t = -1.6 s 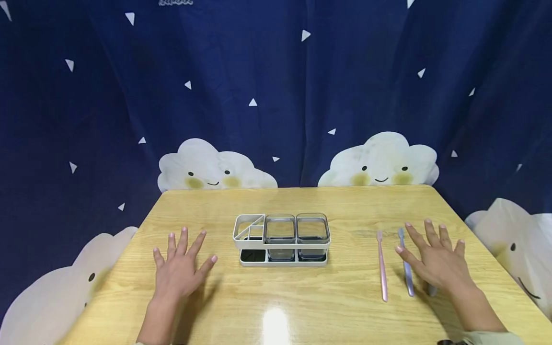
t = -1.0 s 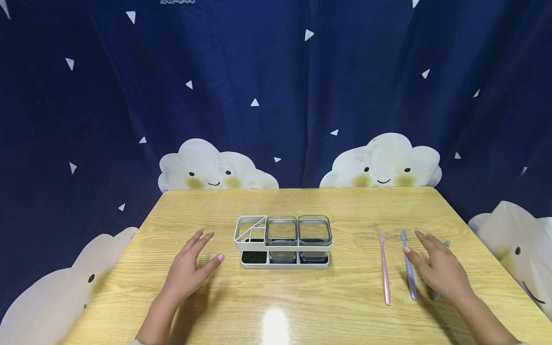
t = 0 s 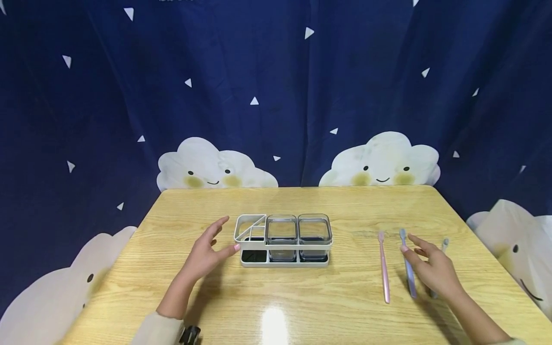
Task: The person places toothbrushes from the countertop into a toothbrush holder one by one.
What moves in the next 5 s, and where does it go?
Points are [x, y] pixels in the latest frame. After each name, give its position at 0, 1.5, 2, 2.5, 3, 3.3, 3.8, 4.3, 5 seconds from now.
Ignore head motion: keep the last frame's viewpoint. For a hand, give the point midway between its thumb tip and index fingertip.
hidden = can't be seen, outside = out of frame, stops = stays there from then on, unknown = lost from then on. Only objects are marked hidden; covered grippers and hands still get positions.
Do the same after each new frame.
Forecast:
left hand: [236, 230] [248, 229] stops
right hand: [408, 240] [393, 241] [392, 242] [389, 245] [383, 247] [383, 251] [380, 257] [380, 258] [380, 253]

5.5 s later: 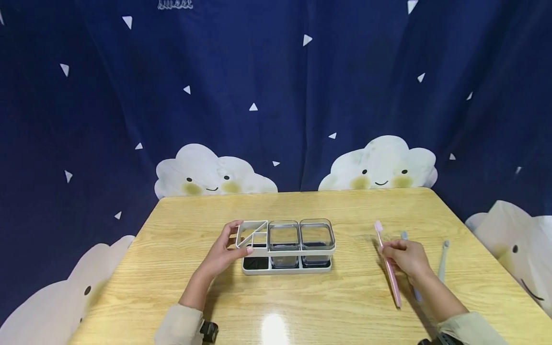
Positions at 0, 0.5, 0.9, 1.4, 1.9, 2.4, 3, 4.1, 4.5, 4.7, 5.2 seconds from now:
pink toothbrush: [388, 265] [385, 252] [382, 244] [376, 236] [367, 222] [361, 213] [343, 199] [298, 200] [281, 211] [276, 214] [268, 224]
right hand: [383, 248] [384, 235] [384, 231] [378, 223] [367, 213] [363, 204] [346, 193] [301, 196] [286, 203] [281, 206] [272, 219]

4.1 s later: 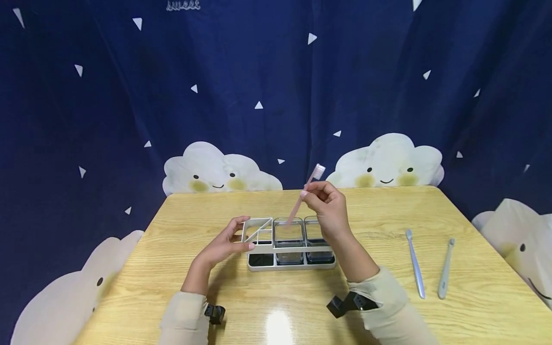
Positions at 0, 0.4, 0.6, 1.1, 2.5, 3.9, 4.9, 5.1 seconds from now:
pink toothbrush: [302, 196] [285, 207] [280, 210] [273, 219] [270, 230] stops
right hand: [305, 192] [291, 199] [286, 202] [276, 215] [278, 222] [335, 215] [385, 223] [394, 225]

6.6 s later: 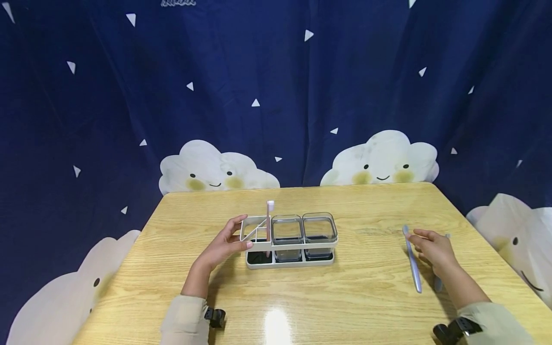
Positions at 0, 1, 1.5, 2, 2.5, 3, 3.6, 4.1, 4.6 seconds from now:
lavender-blue toothbrush: [412, 259] [412, 259] [412, 259] [414, 259] [414, 259] [413, 256] [410, 247] [405, 237] [396, 228]
right hand: [413, 232] [411, 241] [408, 244] [409, 246] [409, 245] [406, 242] [405, 230] [403, 220] [397, 214]

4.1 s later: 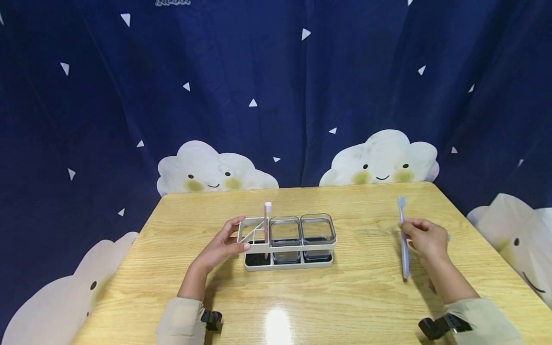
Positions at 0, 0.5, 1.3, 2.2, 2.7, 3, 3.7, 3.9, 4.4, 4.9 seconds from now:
lavender-blue toothbrush: [404, 239] [395, 230] [381, 217] [365, 207] [345, 206] [333, 205] [303, 204] [291, 206] [275, 213] [269, 221]
right hand: [402, 221] [396, 215] [386, 205] [371, 197] [351, 196] [339, 197] [308, 196] [298, 198] [280, 205] [273, 215]

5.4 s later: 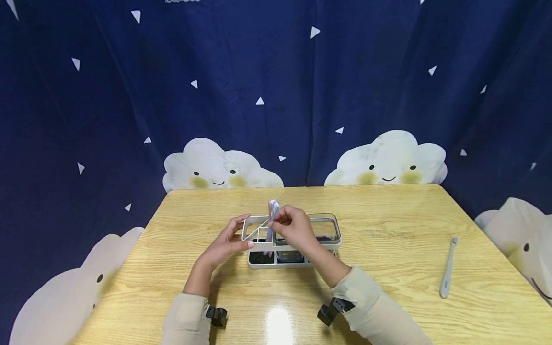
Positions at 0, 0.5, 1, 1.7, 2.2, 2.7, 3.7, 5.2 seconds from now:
right hand: [275, 224] [274, 226] [281, 220] [311, 218] [338, 215] [359, 220] [404, 233] [451, 244]

